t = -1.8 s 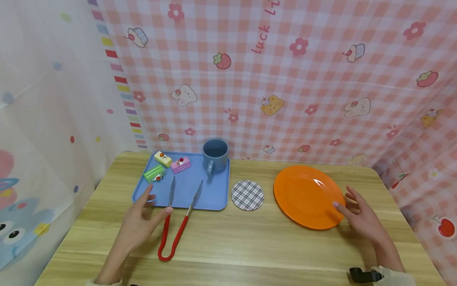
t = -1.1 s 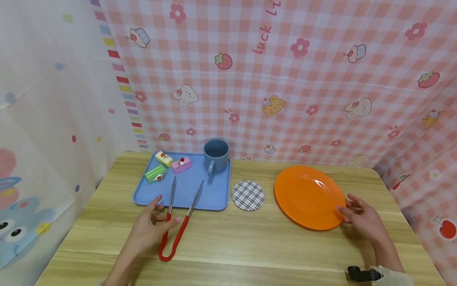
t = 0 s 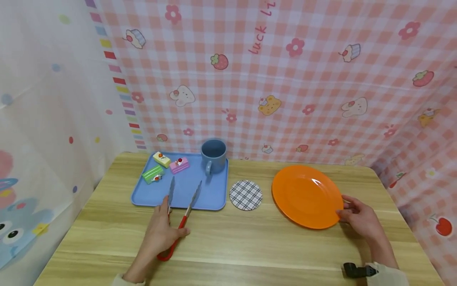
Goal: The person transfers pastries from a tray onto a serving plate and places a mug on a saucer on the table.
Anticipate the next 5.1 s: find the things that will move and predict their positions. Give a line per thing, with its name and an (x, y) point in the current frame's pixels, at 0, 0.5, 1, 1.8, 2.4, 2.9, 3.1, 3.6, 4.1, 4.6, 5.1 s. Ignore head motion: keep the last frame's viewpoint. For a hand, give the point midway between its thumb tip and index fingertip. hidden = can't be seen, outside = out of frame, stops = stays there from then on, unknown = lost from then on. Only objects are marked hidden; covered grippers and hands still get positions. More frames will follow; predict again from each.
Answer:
red-handled metal tongs: (177, 218) (176, 216) (176, 215) (172, 209) (160, 205) (144, 201) (141, 200) (133, 198) stops
left hand: (179, 210) (177, 208) (178, 211) (176, 204) (165, 200) (150, 197) (145, 197) (138, 196) stops

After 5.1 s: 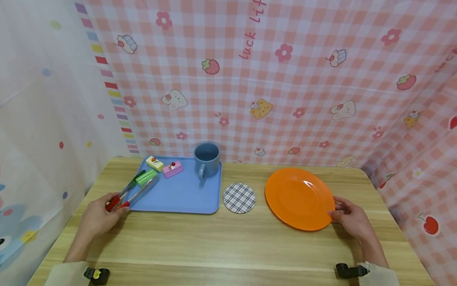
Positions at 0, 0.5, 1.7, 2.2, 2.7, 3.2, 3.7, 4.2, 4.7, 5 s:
red-handled metal tongs: (123, 200) (124, 200) (129, 200) (134, 202) (138, 201) (142, 201) (147, 201) (151, 201) (156, 202) (158, 202)
green cake slice: (146, 178) (148, 177) (154, 175) (158, 175) (163, 175) (168, 174) (173, 173) (178, 174) (184, 174) (187, 175)
left hand: (129, 198) (129, 199) (135, 200) (140, 201) (143, 200) (147, 200) (152, 200) (157, 200) (161, 200) (163, 200)

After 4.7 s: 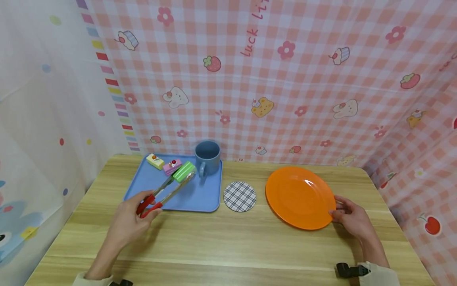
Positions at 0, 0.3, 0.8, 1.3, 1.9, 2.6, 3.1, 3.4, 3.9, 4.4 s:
red-handled metal tongs: (156, 199) (159, 200) (164, 201) (169, 202) (176, 203) (185, 202) (190, 202) (193, 202) (199, 203) (204, 203)
green cake slice: (184, 172) (187, 173) (193, 174) (198, 175) (206, 177) (214, 177) (218, 178) (221, 179) (227, 180) (232, 180)
left hand: (161, 198) (164, 198) (169, 199) (173, 201) (180, 201) (188, 200) (193, 201) (196, 202) (201, 202) (206, 202)

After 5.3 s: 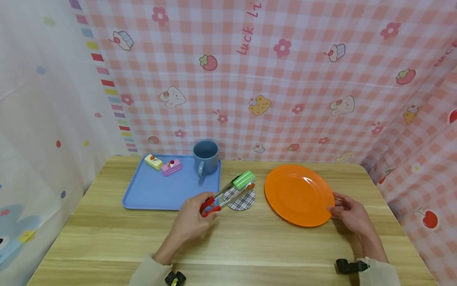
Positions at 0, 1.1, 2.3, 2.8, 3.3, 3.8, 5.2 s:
red-handled metal tongs: (216, 203) (237, 202) (260, 210) (266, 212) (273, 214) (280, 217) (281, 215)
green cake slice: (243, 180) (265, 182) (287, 193) (294, 196) (302, 200) (309, 203) (308, 205)
left hand: (218, 201) (236, 200) (257, 207) (263, 209) (270, 213) (276, 216) (276, 217)

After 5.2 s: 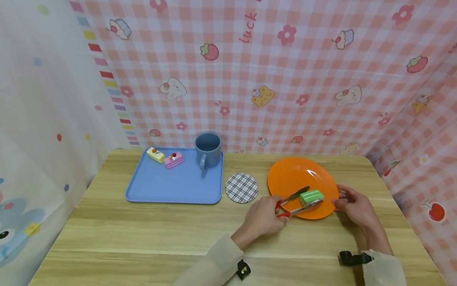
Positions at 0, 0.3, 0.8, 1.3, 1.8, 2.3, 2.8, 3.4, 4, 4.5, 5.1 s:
red-handled metal tongs: (284, 209) (283, 206) (279, 199) (276, 197) (272, 198) (265, 196) (256, 194) (239, 188) (224, 184) (209, 180) (193, 176)
left hand: (279, 211) (280, 205) (277, 198) (274, 195) (271, 195) (263, 193) (254, 190) (240, 184) (225, 183) (211, 178) (196, 175)

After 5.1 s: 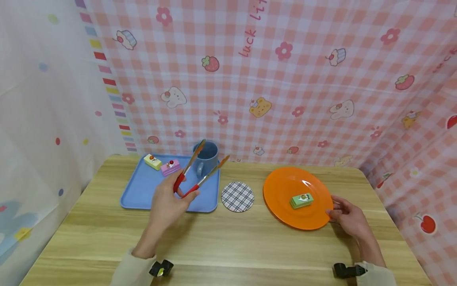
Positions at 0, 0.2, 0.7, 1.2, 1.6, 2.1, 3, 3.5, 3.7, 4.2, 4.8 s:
red-handled metal tongs: (190, 182) (184, 181) (171, 181) (161, 181) (154, 182) (152, 181) (148, 187) stops
left hand: (194, 182) (189, 179) (175, 176) (165, 179) (159, 180) (157, 179) (152, 185) stops

